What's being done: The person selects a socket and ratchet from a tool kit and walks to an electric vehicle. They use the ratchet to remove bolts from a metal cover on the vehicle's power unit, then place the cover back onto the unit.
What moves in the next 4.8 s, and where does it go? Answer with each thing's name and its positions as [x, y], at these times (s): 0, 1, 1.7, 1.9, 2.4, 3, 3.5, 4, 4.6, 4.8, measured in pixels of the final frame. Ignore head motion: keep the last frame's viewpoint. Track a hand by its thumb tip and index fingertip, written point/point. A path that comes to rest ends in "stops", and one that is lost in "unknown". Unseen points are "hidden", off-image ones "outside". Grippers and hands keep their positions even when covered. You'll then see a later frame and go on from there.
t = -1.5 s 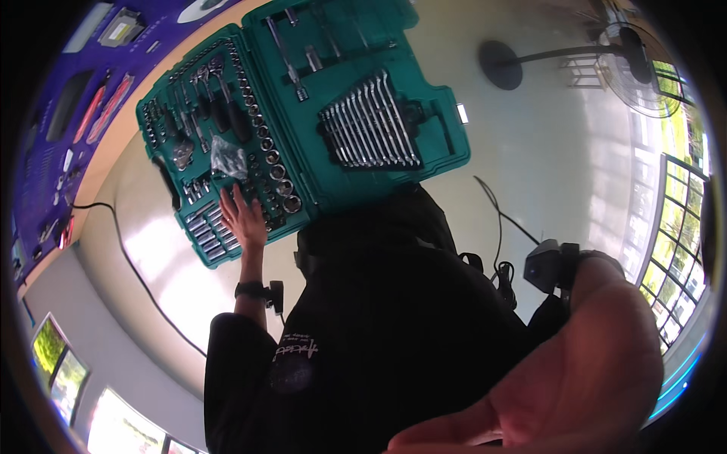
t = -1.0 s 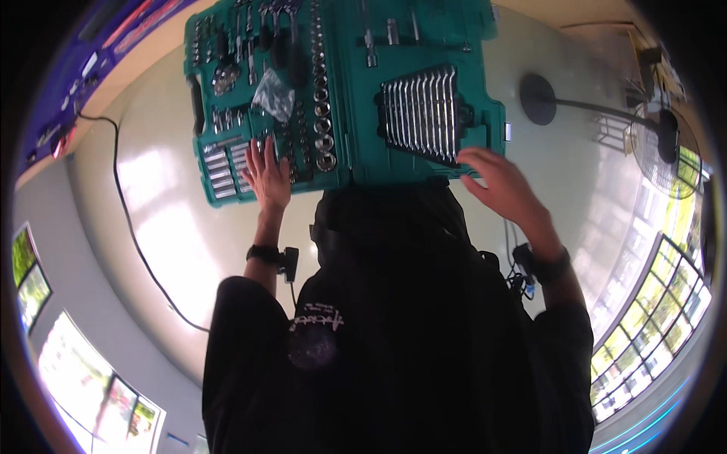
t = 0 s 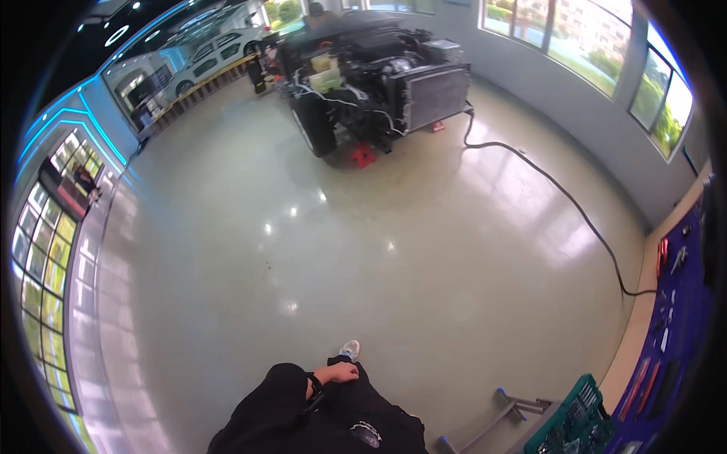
green-handled socket screwdriver: outside outside outside outside outside outside outside hidden [364, 432] [253, 357]
left hand: [356, 380]/[355, 377] [435, 438]/[439, 432] outside [541, 452]/outside outside [540, 453]/[558, 452] [539, 431]/[554, 430] outside [322, 414]/[326, 403] [245, 362]/[254, 350]

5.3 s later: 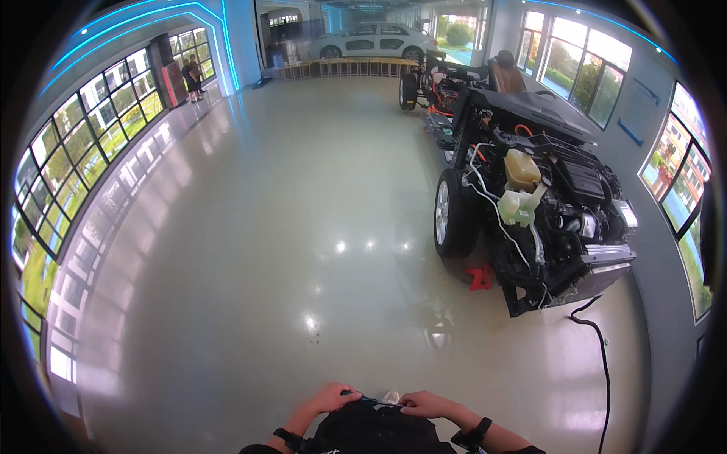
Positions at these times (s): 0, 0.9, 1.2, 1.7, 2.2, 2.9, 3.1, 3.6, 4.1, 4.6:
green-handled socket screwdriver: [381, 403] [384, 162] [388, 138] [401, 111] [408, 96] [414, 84] [419, 86] [430, 96] [418, 105] [428, 124]
left hand: [360, 395]/[355, 400] [389, 170]/[384, 176] [376, 142]/[374, 147] [361, 112]/[365, 113] [374, 92]/[376, 92] [399, 79]/[399, 79] [403, 80]/[402, 80] [399, 84]/[397, 85] [415, 106]/[417, 107] [426, 121]/[432, 120]
right hand: [399, 410]/[398, 404] [383, 177]/[384, 181] [388, 151]/[388, 154] [398, 116]/[396, 121] [404, 100]/[403, 103] [408, 85]/[408, 87] [413, 87]/[412, 89] [426, 100]/[426, 102] [413, 106]/[413, 109] [427, 127]/[428, 127]

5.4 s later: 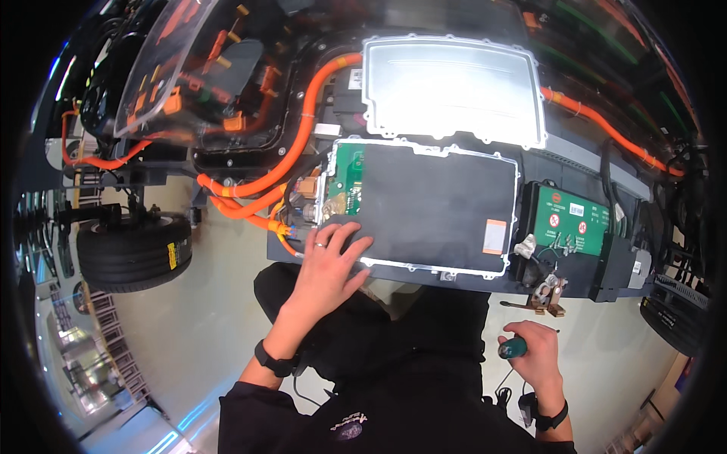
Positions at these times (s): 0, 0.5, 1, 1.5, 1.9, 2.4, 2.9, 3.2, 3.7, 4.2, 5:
green-handled socket screwdriver: [515, 347] [575, 363] [526, 386] [486, 420] [479, 409] [481, 400] [475, 389] [465, 372] [450, 393] [451, 399] [470, 375]
left hand: [363, 270]/[366, 243] [371, 135]/[377, 122] [373, 124]/[379, 123] [366, 117]/[376, 113] [372, 121]/[379, 116] [370, 122]/[377, 119] [355, 173]/[357, 169] [394, 343]/[394, 344] [328, 376]/[343, 374] [348, 385]/[353, 381] [392, 337]/[403, 339]
right hand: [501, 340]/[509, 332] [557, 361]/[566, 350] [511, 380]/[520, 372] [479, 412]/[488, 407] [473, 408]/[481, 399] [474, 399]/[482, 389] [469, 387]/[474, 377] [457, 375]/[458, 366] [450, 403]/[448, 400] [452, 408]/[443, 398] [466, 382]/[469, 370]

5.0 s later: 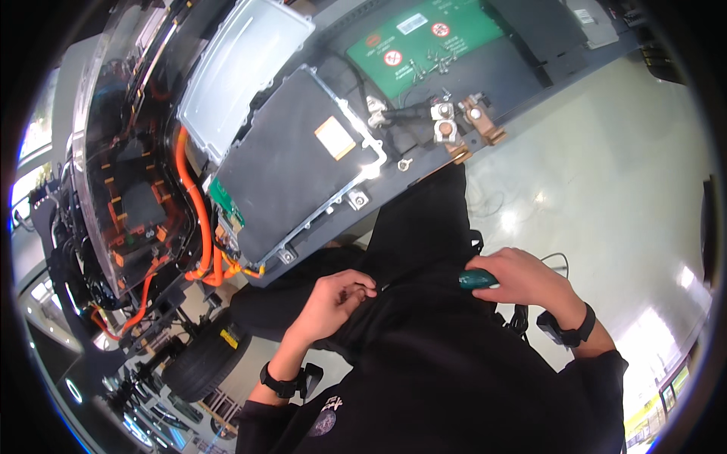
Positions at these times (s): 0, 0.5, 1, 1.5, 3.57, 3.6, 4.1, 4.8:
green-handled socket screwdriver: [482, 279] [407, 276] [442, 265] [455, 262] [369, 97] [368, 99] [367, 104] [373, 108]
left hand: [361, 292]/[372, 287] [394, 274]/[405, 245] [351, 168]/[359, 152] [342, 173]/[347, 154] [368, 183]/[352, 144] [368, 182]/[352, 143] [359, 181]/[342, 142] [361, 182]/[343, 141]
right hand: [480, 291]/[477, 275] [410, 281]/[401, 259] [439, 267]/[436, 253] [446, 264]/[443, 252] [370, 121]/[369, 116] [371, 121]/[370, 116] [370, 126]/[364, 115] [373, 127]/[371, 118]

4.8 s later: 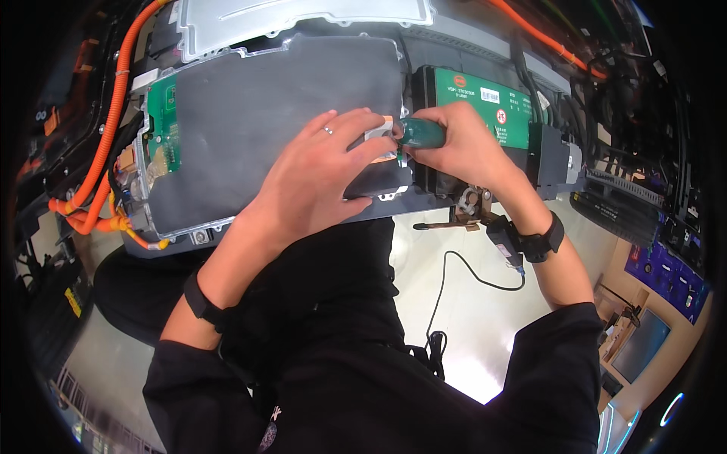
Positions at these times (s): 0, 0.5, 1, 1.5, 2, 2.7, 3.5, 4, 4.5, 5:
green-handled socket screwdriver: [423, 134] [414, 136] [405, 137] stops

